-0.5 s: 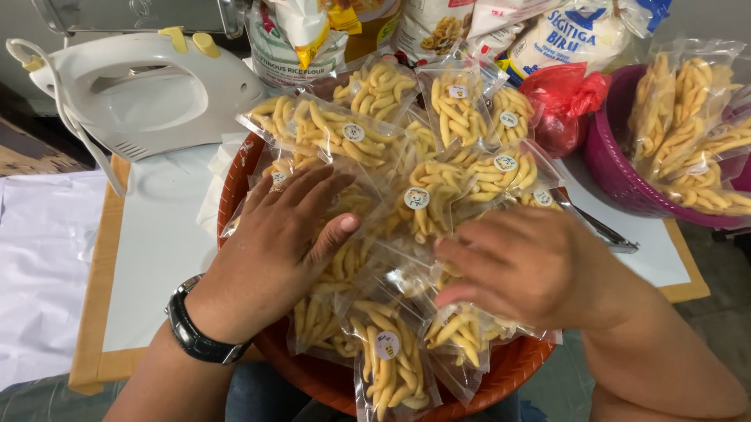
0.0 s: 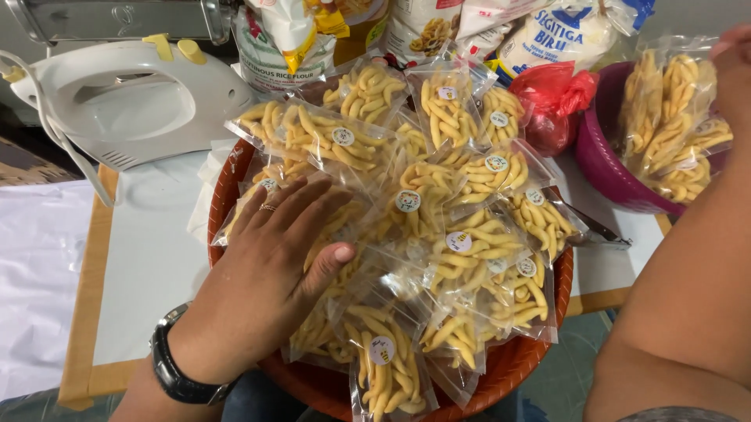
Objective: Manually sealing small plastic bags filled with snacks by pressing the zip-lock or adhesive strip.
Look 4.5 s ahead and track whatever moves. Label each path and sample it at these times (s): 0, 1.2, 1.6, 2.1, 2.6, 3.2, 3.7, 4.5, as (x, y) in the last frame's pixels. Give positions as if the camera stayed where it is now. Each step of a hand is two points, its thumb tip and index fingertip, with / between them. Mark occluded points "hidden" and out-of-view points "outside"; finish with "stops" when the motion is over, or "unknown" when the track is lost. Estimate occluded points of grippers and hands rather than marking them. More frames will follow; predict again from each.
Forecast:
clear bag of yellow snack sticks: (684, 97) (631, 88) (453, 268) (457, 298) (449, 301) (453, 320) (451, 330) (453, 310)
left hand: (350, 252)/(349, 197) (405, 273)/(381, 178) (470, 329)/(437, 212) (469, 336)/(445, 240) (473, 336)/(441, 246) (471, 329)/(460, 280) (454, 322)/(455, 288) (472, 323)/(467, 271)
right hand: (727, 53)/(720, 40) (698, 128)/(684, 127) (561, 259)/(559, 227) (507, 306)/(489, 250) (491, 304)/(491, 254) (507, 326)/(490, 280) (502, 315)/(491, 284) (498, 316)/(500, 277)

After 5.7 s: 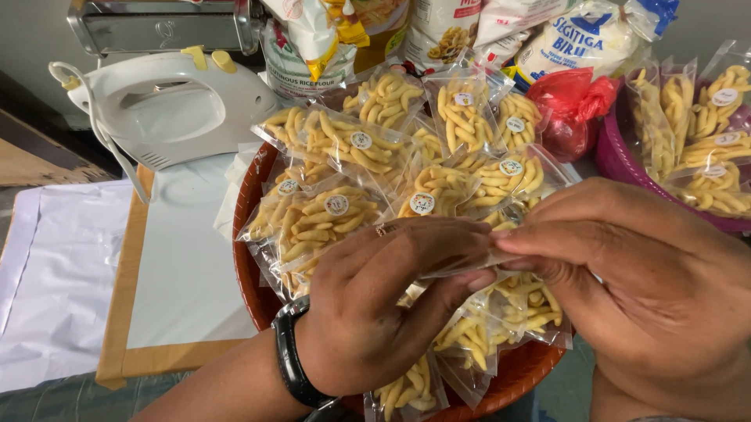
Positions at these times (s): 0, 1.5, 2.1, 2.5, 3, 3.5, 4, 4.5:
clear bag of yellow snack sticks: (464, 270) (478, 264) (479, 237) (457, 222) (376, 143) (400, 172) stops
clear bag of yellow snack sticks with sticker: (677, 113) (677, 113) (677, 113) (677, 113) (677, 113) (677, 113) (657, 88) (637, 65)
left hand: (486, 276)/(483, 250) (438, 282)/(478, 279) (444, 263)/(447, 259) (437, 241)/(427, 197) (381, 171)/(384, 130) (418, 213)/(407, 138) (417, 203)/(399, 137) (450, 172)/(443, 86)
right hand: (504, 234)/(494, 234) (500, 260)/(497, 268) (534, 244)/(512, 234) (529, 198)/(518, 204) (549, 136)/(573, 84) (718, 44)/(717, 58) (670, 94)/(663, 99) (705, 117)/(695, 117)

